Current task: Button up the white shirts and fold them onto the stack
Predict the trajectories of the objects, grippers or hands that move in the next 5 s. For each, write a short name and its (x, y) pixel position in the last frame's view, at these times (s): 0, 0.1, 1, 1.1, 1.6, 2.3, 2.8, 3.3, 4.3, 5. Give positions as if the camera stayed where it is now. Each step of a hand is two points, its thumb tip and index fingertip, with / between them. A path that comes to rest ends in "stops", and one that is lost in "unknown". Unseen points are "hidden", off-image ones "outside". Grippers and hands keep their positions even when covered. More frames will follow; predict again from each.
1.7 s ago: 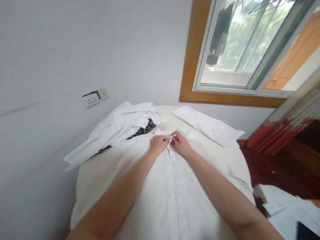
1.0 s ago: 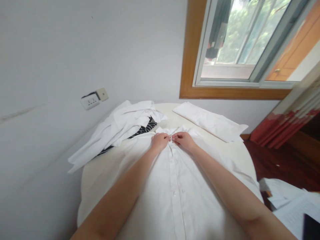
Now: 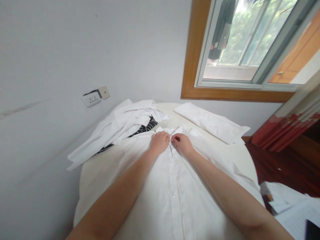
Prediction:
right hand: (174, 140)/(172, 141) (173, 140)/(171, 141) (172, 139)/(172, 140) (172, 139)/(172, 138) (172, 139)/(171, 138) (172, 139)/(170, 137) (172, 138)/(173, 135) (173, 138)/(172, 137) (174, 140)/(172, 139) (180, 134)/(177, 131)

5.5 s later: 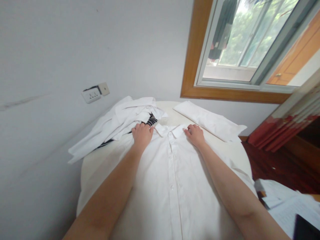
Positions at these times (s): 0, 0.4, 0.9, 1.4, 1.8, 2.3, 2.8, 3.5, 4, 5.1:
white button-up shirt: (174, 187) (173, 174) (174, 178) (174, 176) (175, 174) stops
left hand: (152, 127)/(149, 128) (151, 115)/(150, 116) (164, 131)/(168, 127) (168, 141)/(169, 134) (168, 140)/(168, 140) (170, 143)/(170, 141) (170, 141)/(169, 141) (170, 140)/(169, 142) stops
right hand: (184, 129)/(187, 129) (187, 116)/(187, 116) (179, 133)/(176, 130) (178, 141)/(176, 135) (177, 139)/(176, 138) (175, 143)/(175, 142) (172, 145)/(176, 141) (177, 143)/(177, 142) (175, 139)/(174, 139) (173, 141)/(170, 142)

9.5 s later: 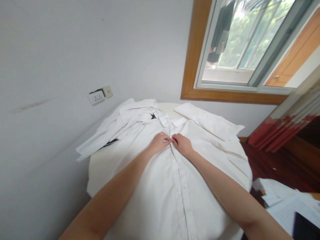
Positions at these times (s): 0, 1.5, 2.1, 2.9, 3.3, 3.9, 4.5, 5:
left hand: (170, 141)/(170, 141) (163, 130)/(160, 125) (171, 134)/(170, 127) (174, 152)/(175, 152) (174, 153)/(174, 153) (175, 152)/(174, 153) (175, 150)/(174, 153) (174, 149)/(173, 154)
right hand: (173, 139)/(173, 140) (184, 133)/(187, 128) (184, 133)/(187, 128) (177, 156)/(179, 151) (179, 155)/(181, 154) (183, 150)/(182, 154) (180, 152)/(178, 154) (179, 152)/(177, 153)

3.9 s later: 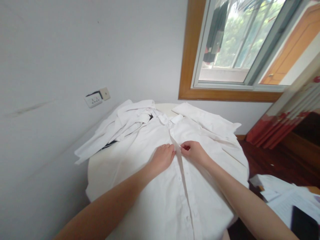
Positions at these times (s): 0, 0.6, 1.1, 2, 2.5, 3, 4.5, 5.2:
left hand: (174, 151)/(173, 153) (174, 149)/(173, 152) (173, 149)/(172, 153) (172, 149)/(172, 153) (173, 149)/(172, 153) (172, 151)/(172, 153) (172, 149)/(172, 151) (163, 145)/(162, 137)
right hand: (182, 149)/(181, 153) (179, 152)/(177, 153) (178, 151)/(176, 152) (175, 153)/(174, 153) (176, 153)/(175, 152) (175, 154)/(177, 155) (175, 147)/(177, 154) (188, 143)/(191, 136)

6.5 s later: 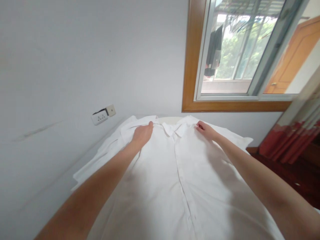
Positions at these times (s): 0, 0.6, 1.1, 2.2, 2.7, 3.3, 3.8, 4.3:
white button-up shirt: (183, 188) (185, 185) (178, 184) (183, 196) stops
left hand: (153, 128)/(150, 126) (144, 92)/(144, 90) (156, 112)/(157, 113) (173, 183)/(176, 170) (177, 181)/(176, 179) (179, 179)/(178, 180) (177, 177)/(178, 181) (179, 176)/(178, 181)
right hand: (196, 127)/(196, 128) (206, 96)/(204, 94) (196, 118)/(194, 117) (189, 176)/(188, 164) (183, 185)/(183, 179) (185, 179)/(184, 179) stops

